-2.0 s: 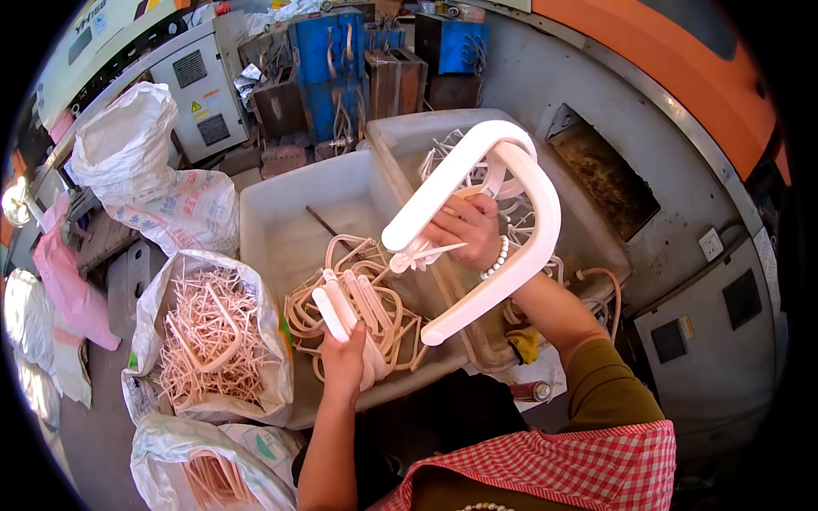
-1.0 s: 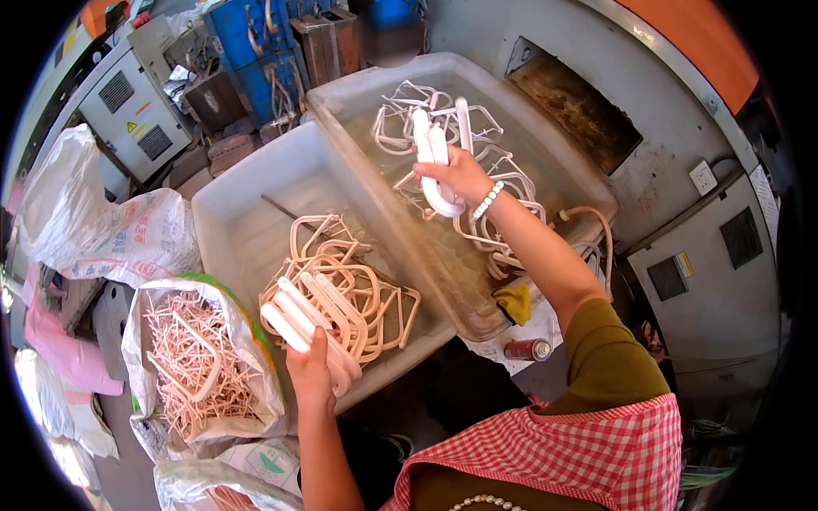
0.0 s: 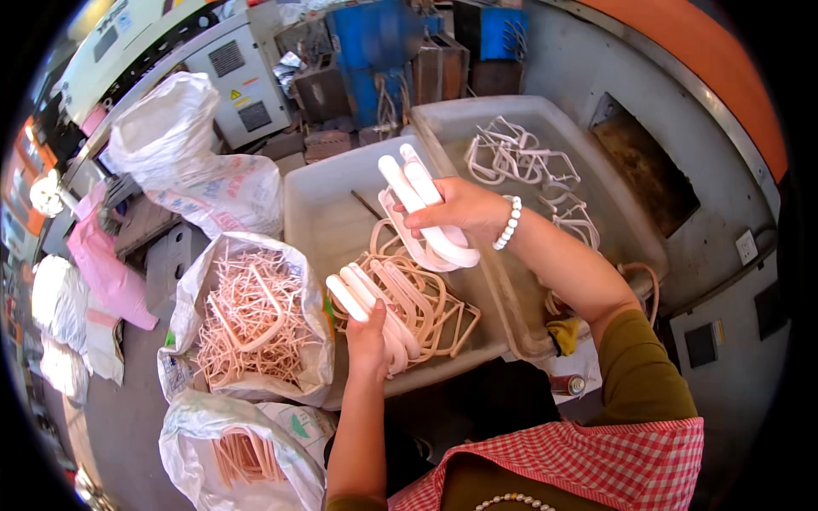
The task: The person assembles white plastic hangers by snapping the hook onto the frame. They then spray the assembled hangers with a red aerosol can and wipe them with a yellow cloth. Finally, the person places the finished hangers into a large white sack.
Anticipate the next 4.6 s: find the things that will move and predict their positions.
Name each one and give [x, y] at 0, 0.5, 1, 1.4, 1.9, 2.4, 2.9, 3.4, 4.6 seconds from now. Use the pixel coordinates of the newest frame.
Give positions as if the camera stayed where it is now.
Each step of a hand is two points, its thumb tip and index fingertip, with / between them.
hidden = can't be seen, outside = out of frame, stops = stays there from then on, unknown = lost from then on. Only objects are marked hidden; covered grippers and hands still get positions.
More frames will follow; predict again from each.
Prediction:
bundle of white U-shaped plastic hangers: [373, 314] [349, 317] [354, 312] [354, 313] [355, 314] [359, 313] [358, 319] [389, 319] [408, 308]
pair of white plastic hangers joined by a runner: [424, 215] [411, 148] [429, 120] [401, 207] [434, 225] [478, 231] [520, 227] [509, 230] [498, 202]
left hand: [380, 303]/[378, 295] [351, 304]/[346, 295] [354, 298]/[352, 288] [354, 299]/[352, 292] [357, 300]/[354, 293] [360, 302]/[359, 294] [355, 312]/[350, 308] [379, 310]/[371, 307] [402, 302]/[397, 303]
right hand: [408, 224]/[399, 210] [419, 152]/[418, 98] [468, 73]/[460, 52] [416, 149]/[395, 124] [427, 170]/[401, 139] [459, 178]/[435, 146] [538, 233]/[539, 247] [491, 261]/[511, 253] [573, 254]/[585, 253]

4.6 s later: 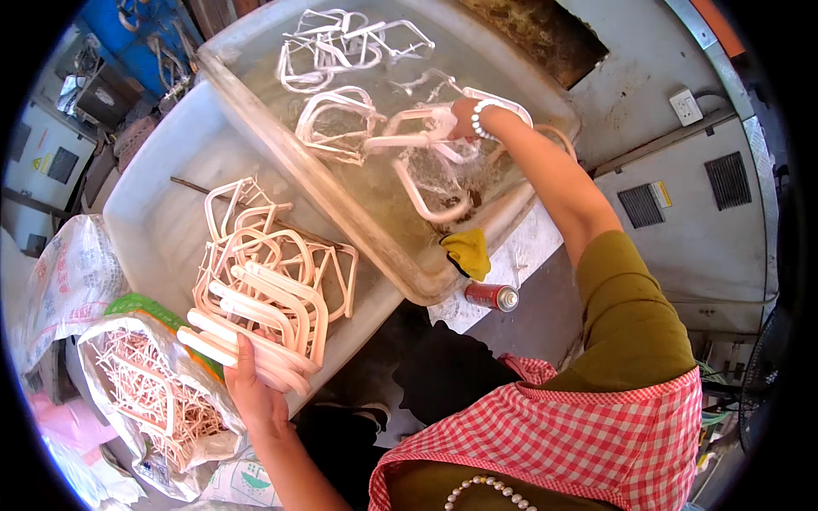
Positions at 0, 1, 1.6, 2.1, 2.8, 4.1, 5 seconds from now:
bundle of white U-shaped plastic hangers: [253, 332] [259, 341] [238, 363] [267, 404] [253, 382] [242, 377] [246, 378]
pair of white plastic hangers: [432, 151] [263, 285] [256, 300] [298, 358] [284, 269] [283, 297] [253, 322]
left hand: [239, 337]/[241, 330] [258, 323]/[252, 292] [271, 343]/[244, 318] [314, 452]/[286, 406] [279, 392]/[256, 369] [239, 374]/[231, 346] [259, 372]/[245, 347]
right hand: [450, 142]/[466, 136] [252, 310]/[253, 284] [238, 349]/[232, 324] [246, 260]/[186, 256] [256, 196]/[259, 175] [283, 245]/[297, 256] [220, 336]/[223, 344]

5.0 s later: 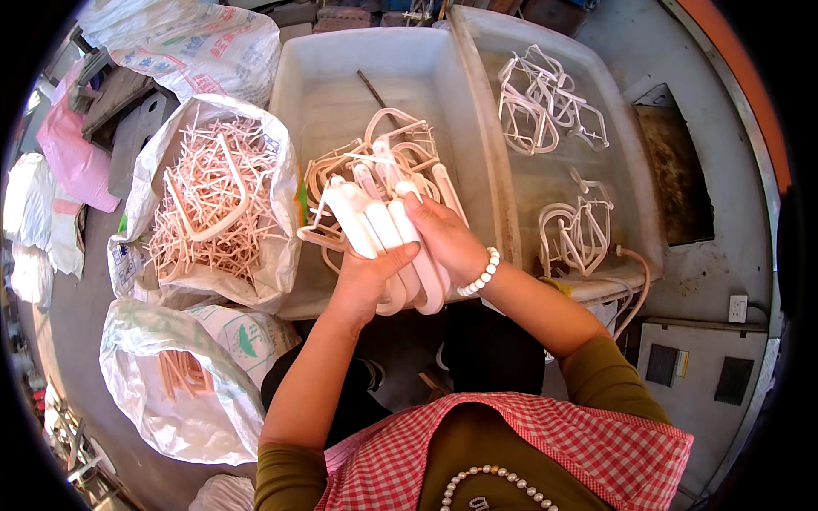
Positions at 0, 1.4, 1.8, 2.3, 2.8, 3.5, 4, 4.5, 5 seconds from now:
bundle of white U-shaped plastic hangers: [383, 243] [372, 256] [408, 270] [326, 222] [384, 249] [362, 232] [372, 239] [335, 225] [329, 225]
pair of white plastic hangers: [419, 211] [381, 228] [428, 261] [414, 188] [453, 248] [410, 228] hidden hidden hidden
thin white plastic runner: hidden [376, 216] [442, 132] [469, 152] [452, 156] [441, 191] [529, 158] [352, 131] [377, 138]
left hand: [410, 245]/[404, 221] [435, 287]/[411, 247] [436, 254]/[432, 235] [360, 229]/[339, 194] [378, 250]/[386, 217] [391, 231]/[377, 199] [435, 275]/[408, 246] [363, 225]/[338, 191] [354, 223]/[329, 187]
right hand: [410, 194]/[383, 204] [400, 224]/[407, 213] [423, 162]/[415, 171] [492, 172]/[494, 171] [474, 152]/[469, 144] [482, 205]/[483, 202] [457, 261]/[452, 250] [355, 163]/[336, 162] [373, 106]/[373, 117]

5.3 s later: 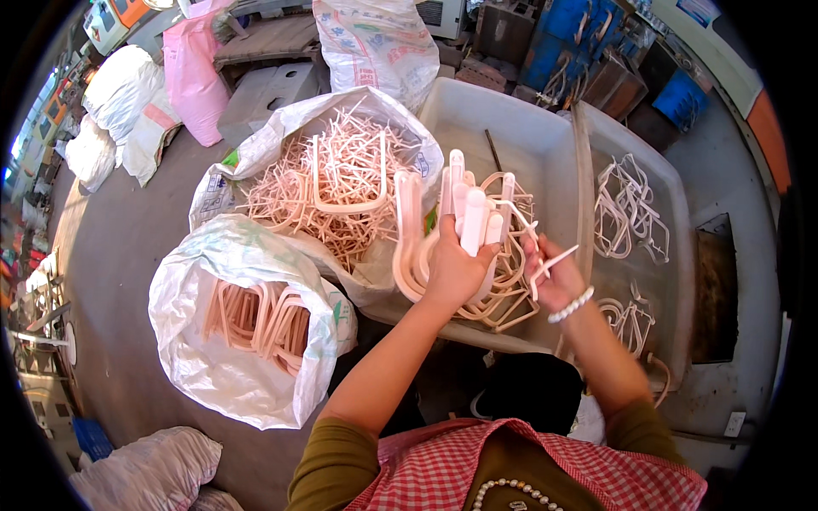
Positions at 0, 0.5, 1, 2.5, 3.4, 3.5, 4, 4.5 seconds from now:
bundle of white U-shaped plastic hangers: [458, 233] [487, 270] [501, 308] [500, 329] [540, 295] [541, 293] [542, 294] [554, 295]
thin white plastic runner: [539, 259] [510, 185] hidden hidden hidden hidden hidden hidden
red aerosol can: hidden hidden hidden hidden [561, 415] [561, 415] [574, 418] [642, 348]
single pale pink U-shaped plastic piece: [349, 179] [349, 179] [349, 179] [306, 151] hidden hidden hidden [342, 161]
left hand: [493, 246]/[466, 219] [525, 290]/[506, 252] [541, 307]/[523, 279] [550, 323]/[544, 287] [547, 290]/[537, 267] [544, 286]/[534, 262] [547, 291]/[536, 262] [573, 295]/[562, 261]
right hand: [541, 233]/[529, 236] [506, 201]/[518, 189] [330, 142]/[338, 117] [329, 122]/[334, 130] [595, 407]/[598, 408] [594, 407]/[598, 408] [566, 426]/[592, 418] [668, 352]/[675, 320]

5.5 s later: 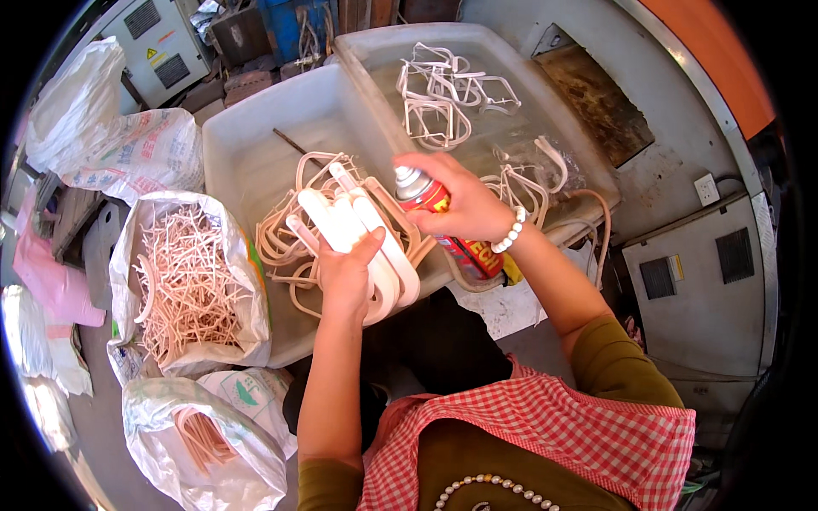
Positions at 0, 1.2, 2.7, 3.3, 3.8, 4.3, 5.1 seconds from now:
bundle of white U-shaped plastic hangers: [358, 238] [350, 233] [353, 237] [347, 268] [348, 268] [349, 261] [358, 263]
red aerosol can: [447, 222] [426, 182] [476, 195] [461, 203] [464, 204] [460, 185] [476, 193]
left hand: [380, 231]/[353, 206] [384, 256]/[358, 223] [398, 272]/[378, 242] [388, 274]/[363, 241] [393, 273]/[360, 236] [391, 275]/[371, 241] [393, 269]/[371, 237]
right hand: [414, 221]/[399, 165] [416, 208]/[398, 163] [420, 231]/[390, 203] [428, 233]/[396, 203] [432, 228]/[399, 200] [426, 217]/[392, 196] [437, 218]/[411, 191]

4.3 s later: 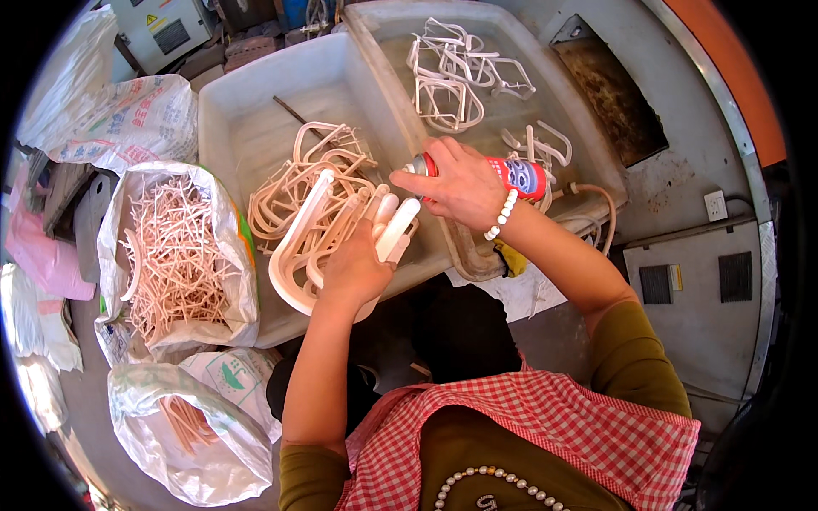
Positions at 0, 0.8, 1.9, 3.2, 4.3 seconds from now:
bundle of white U-shaped plastic hangers: [345, 243] [355, 245] [383, 238] [375, 241] [348, 239]
red aerosol can: [478, 174] [495, 184] [536, 287] [547, 278] hidden
yellow cloth: [511, 258] [511, 258] [511, 258] [401, 166] [384, 145]
left hand: [390, 260]/[371, 222] [392, 254]/[370, 217] [393, 235]/[370, 206] [400, 230]/[380, 201] [392, 248]/[363, 219]
right hand: [433, 201]/[398, 176] [444, 203]/[418, 172] [527, 285]/[550, 279] [415, 166]/[416, 161] [390, 144]/[384, 138]

